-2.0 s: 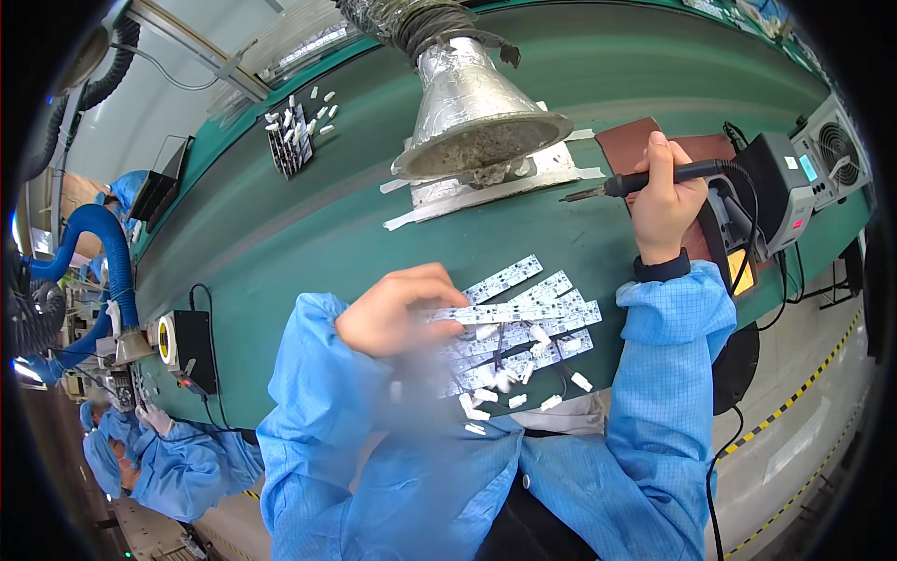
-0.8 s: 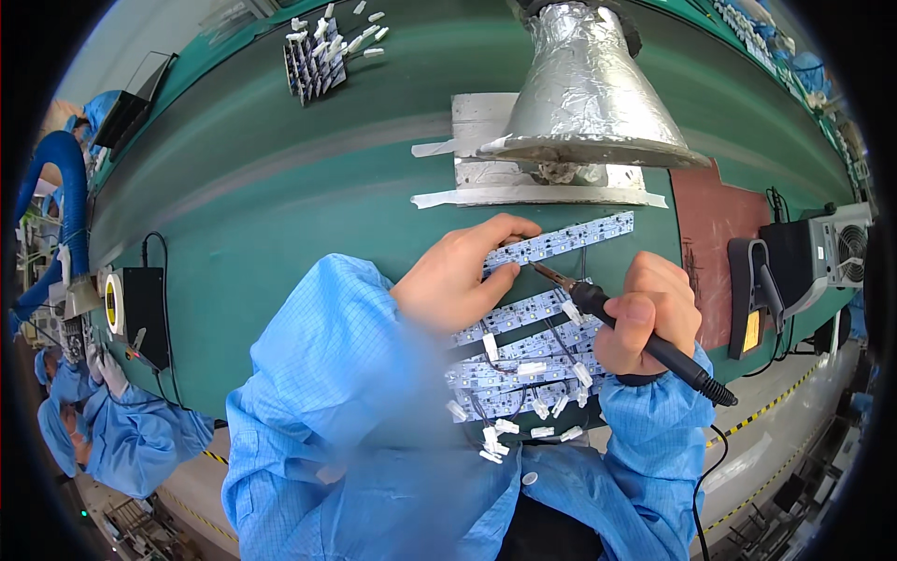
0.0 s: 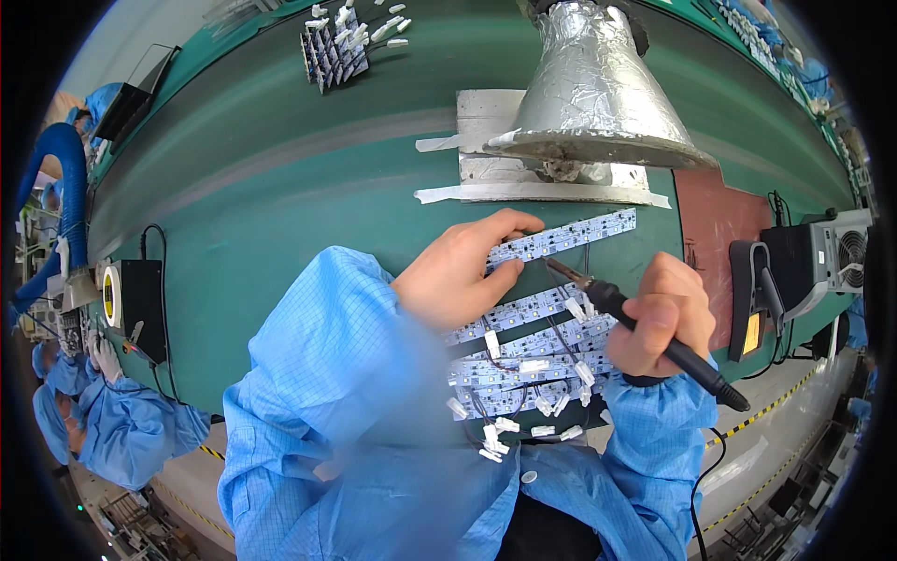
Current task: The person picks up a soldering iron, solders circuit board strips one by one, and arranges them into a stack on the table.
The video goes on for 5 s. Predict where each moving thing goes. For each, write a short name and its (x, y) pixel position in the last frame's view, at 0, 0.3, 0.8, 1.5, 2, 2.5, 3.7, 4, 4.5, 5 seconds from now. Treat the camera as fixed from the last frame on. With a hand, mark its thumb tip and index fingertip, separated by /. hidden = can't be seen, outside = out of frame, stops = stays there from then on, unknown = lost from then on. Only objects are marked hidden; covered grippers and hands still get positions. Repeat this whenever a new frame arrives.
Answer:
black soldering iron: (645, 330) (679, 306) (682, 289) (696, 283) (715, 262) (717, 259) (724, 247) (722, 249) (743, 258) (644, 348)
white circuit board strip with wires: (563, 237) (561, 238) (556, 237) (551, 236) (547, 236) (547, 235) (324, 216) stops
white circuit board strip with wires: (514, 313) (514, 313) (514, 313) (514, 313) (514, 313) (514, 313) (514, 313) (508, 312) (554, 254) (554, 249)
left hand: (516, 267)/(534, 226) (513, 266)/(532, 228) (509, 263)/(531, 229) (507, 263)/(531, 228) (507, 262)/(532, 230) (507, 263)/(532, 231) (316, 287)/(305, 242) (466, 340)/(473, 302) (515, 282)/(522, 247) (510, 282)/(523, 240)
right hand: (655, 297)/(644, 308) (712, 281)/(682, 293) (703, 256)/(678, 276) (718, 249)/(693, 270) (737, 225)/(710, 240) (735, 224)/(708, 233) (753, 216)/(722, 233) (750, 215)/(720, 234) (775, 237)/(745, 250) (650, 315)/(642, 325)

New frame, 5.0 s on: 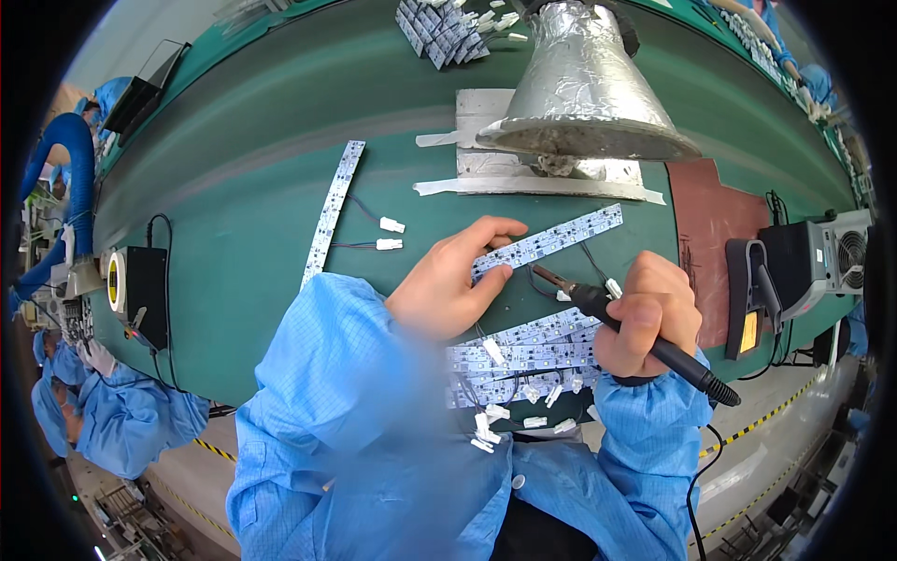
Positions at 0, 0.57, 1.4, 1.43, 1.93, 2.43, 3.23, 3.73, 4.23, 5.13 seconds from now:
black soldering iron: (634, 331) (619, 327) (682, 288) (679, 287) (669, 283) (667, 283) (701, 248) (701, 248) (724, 240) (715, 235)
white circuit board strip with wires: (548, 241) (549, 241) (546, 242) (545, 242) (546, 241) (545, 241) (544, 241) (544, 240) (542, 241) (311, 219)
left hand: (505, 272)/(518, 232) (507, 268)/(521, 229) (502, 275)/(523, 234) (502, 275)/(524, 235) (500, 276)/(522, 236) (500, 276)/(521, 236) (496, 277)/(516, 238) (499, 276)/(516, 239) (495, 279)/(508, 234) (409, 299)/(405, 258)
right hand: (638, 297)/(633, 310) (621, 290)/(619, 305) (710, 253)/(683, 276) (705, 253)/(680, 276) (683, 244)/(666, 268) (675, 241)/(662, 266) (721, 210)/(696, 230) (717, 208)/(696, 240) (751, 212)/(725, 225) (739, 203)/(711, 222)

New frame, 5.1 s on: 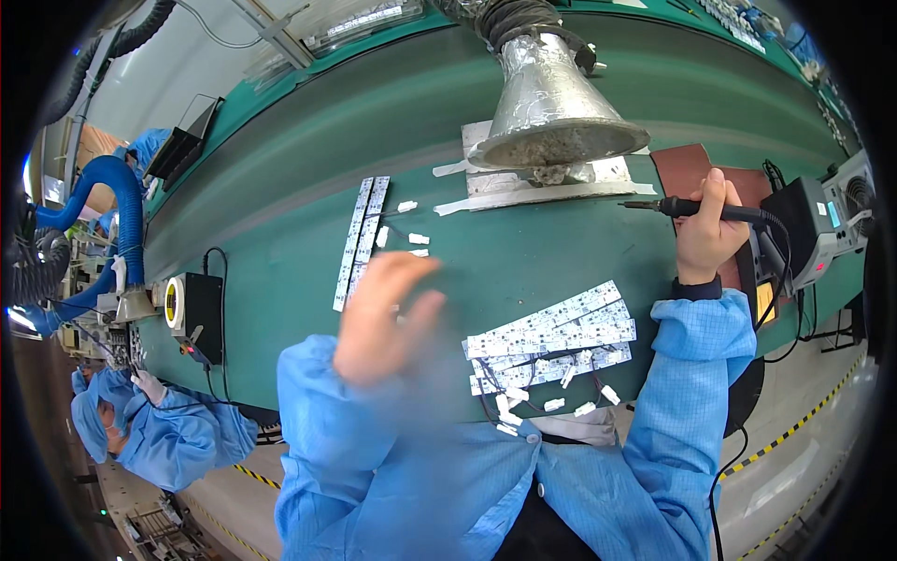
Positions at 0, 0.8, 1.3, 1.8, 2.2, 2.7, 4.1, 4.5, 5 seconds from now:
black soldering iron: (701, 209) (705, 219) (615, 300) (610, 299) (607, 298) (666, 251) (691, 223) (680, 222) (677, 221)
white circuit board strip with wires: (549, 338) (544, 246) stops
left hand: (434, 299)/(427, 265) (518, 280)/(522, 249) (515, 279)/(519, 245) (515, 279)/(518, 245) (514, 280)/(519, 244) (519, 287)/(525, 247) (513, 290)/(521, 254) stops
right hand: (715, 172)/(695, 198) (729, 184)/(708, 212) (594, 261)/(614, 286) (596, 265)/(607, 286) (585, 262)/(606, 283) (679, 211)/(666, 246) (714, 185)/(693, 213) (692, 182)/(674, 202) (686, 181)/(670, 206)

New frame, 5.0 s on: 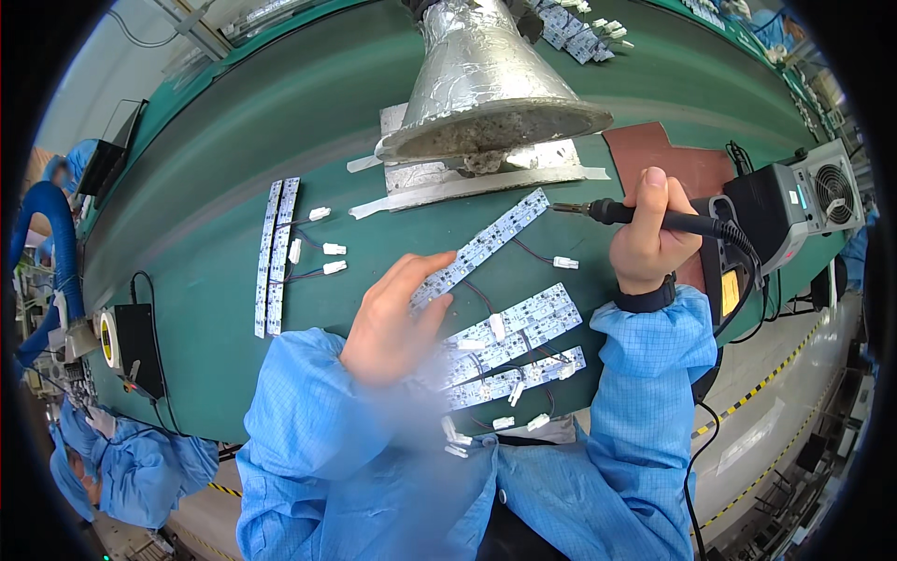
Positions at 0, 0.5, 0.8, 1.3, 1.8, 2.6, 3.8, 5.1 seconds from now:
black soldering iron: (639, 216) (662, 209) (668, 204) (662, 202) (661, 201) (630, 279) (554, 326) (602, 256)
white circuit board strip with wires: (481, 247) (480, 245) (451, 255) (255, 255) stops
white circuit board strip with wires: (493, 327) (493, 327) (493, 327) (493, 327) (484, 327) (478, 239) stops
left hand: (444, 298)/(450, 257) (442, 297)/(447, 257) (419, 311)/(413, 266) (240, 296)/(227, 273) (437, 363)/(435, 322) (441, 284)/(445, 242) (441, 287)/(445, 243) (439, 292)/(446, 249)
right hand: (653, 170)/(630, 197) (684, 166)/(656, 193) (690, 165)/(666, 190) (681, 161)/(658, 190) (682, 159)/(658, 188) (652, 233)/(627, 263) (531, 290)/(545, 301) (602, 206)/(606, 249)

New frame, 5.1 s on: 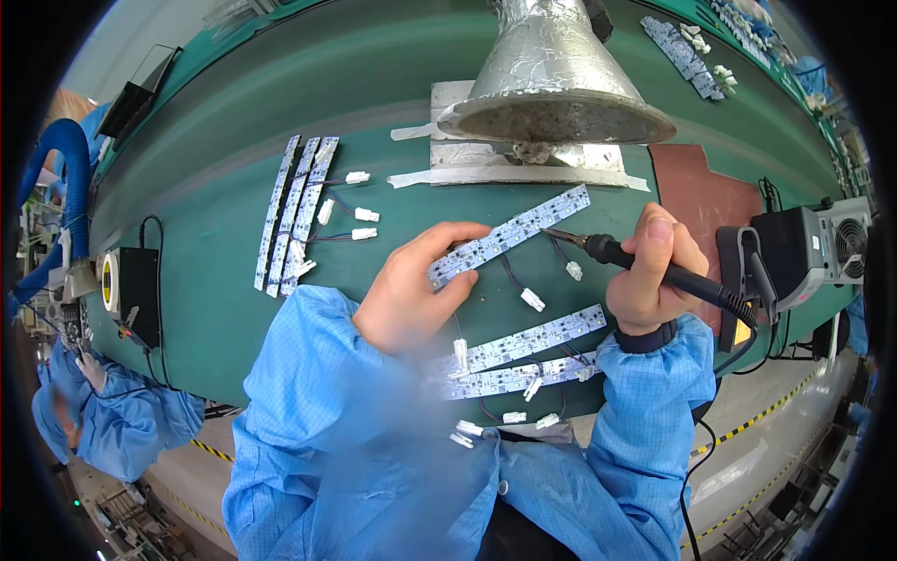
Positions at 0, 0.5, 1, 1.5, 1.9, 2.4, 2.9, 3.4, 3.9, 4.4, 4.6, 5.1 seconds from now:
black soldering iron: (642, 264) (646, 261) (683, 230) (679, 230) (677, 231) (677, 230) (685, 230) (692, 222) (702, 220) (700, 223) (697, 223) (718, 231)
white circuit board strip with wires: (510, 233) (509, 233) (507, 234) (506, 235) (506, 234) (506, 234) (506, 234) (498, 234) (265, 237) (261, 209) stops
white circuit board strip with wires: (523, 344) (523, 344) (523, 344) (523, 344) (523, 344) (523, 344) (523, 344) (523, 344) (523, 344) (523, 344) (523, 344) (524, 276)
left hand: (469, 276)/(482, 233) (470, 275)/(481, 234) (468, 277)/(479, 234) (467, 276)/(477, 233) (466, 275)/(477, 234) (466, 276)/(476, 233) (467, 275)/(478, 235) (462, 275)/(470, 233) (266, 291)/(249, 258) (250, 255)/(242, 228) (421, 352)/(422, 317) (471, 312)/(478, 285)
right hand: (651, 215)/(645, 258) (665, 215)/(644, 249) (704, 191)/(677, 204) (697, 188)/(670, 208) (697, 188)/(670, 210) (695, 186)/(670, 213) (704, 188)/(677, 213) (716, 183)/(687, 202) (729, 186)/(703, 206) (725, 187)/(699, 210) (724, 185)/(697, 209) (751, 199)/(719, 220)

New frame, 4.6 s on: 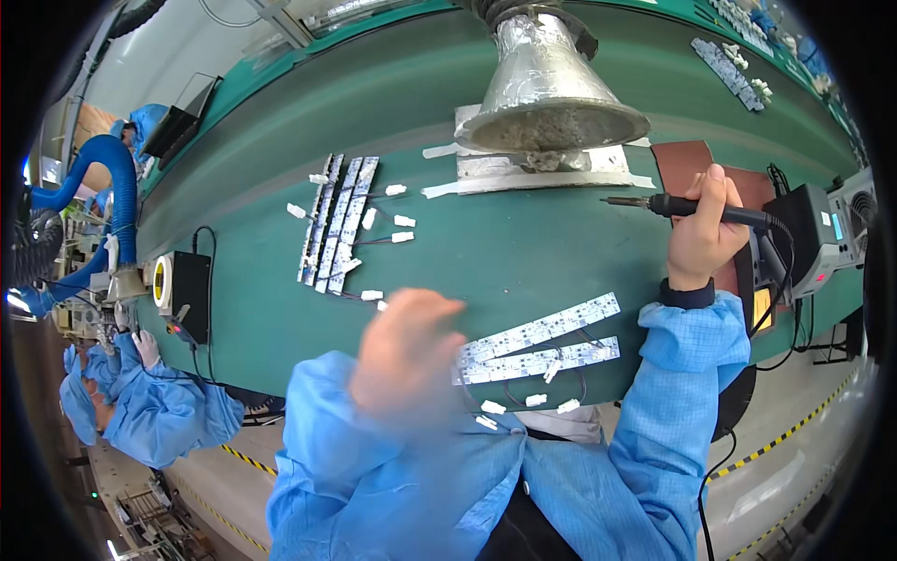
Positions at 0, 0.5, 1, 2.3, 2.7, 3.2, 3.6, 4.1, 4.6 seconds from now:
black soldering iron: (695, 209) (714, 213) (624, 282) (593, 295) (656, 252) (641, 249) (668, 234) (696, 218) (683, 217)
white circuit board strip with wires: (540, 331) (542, 270) (538, 238) stops
left hand: (453, 339)/(453, 307) (496, 302)/(502, 279) (500, 269)/(506, 234) (502, 269)/(509, 234) (501, 271)/(511, 235) (501, 273)/(510, 237) (501, 273)/(510, 238) stops
right hand: (714, 169)/(694, 196) (740, 178)/(714, 203) (633, 246)/(624, 269) (581, 260)/(592, 277) (676, 209)/(663, 247) (652, 207)/(645, 239) unknown

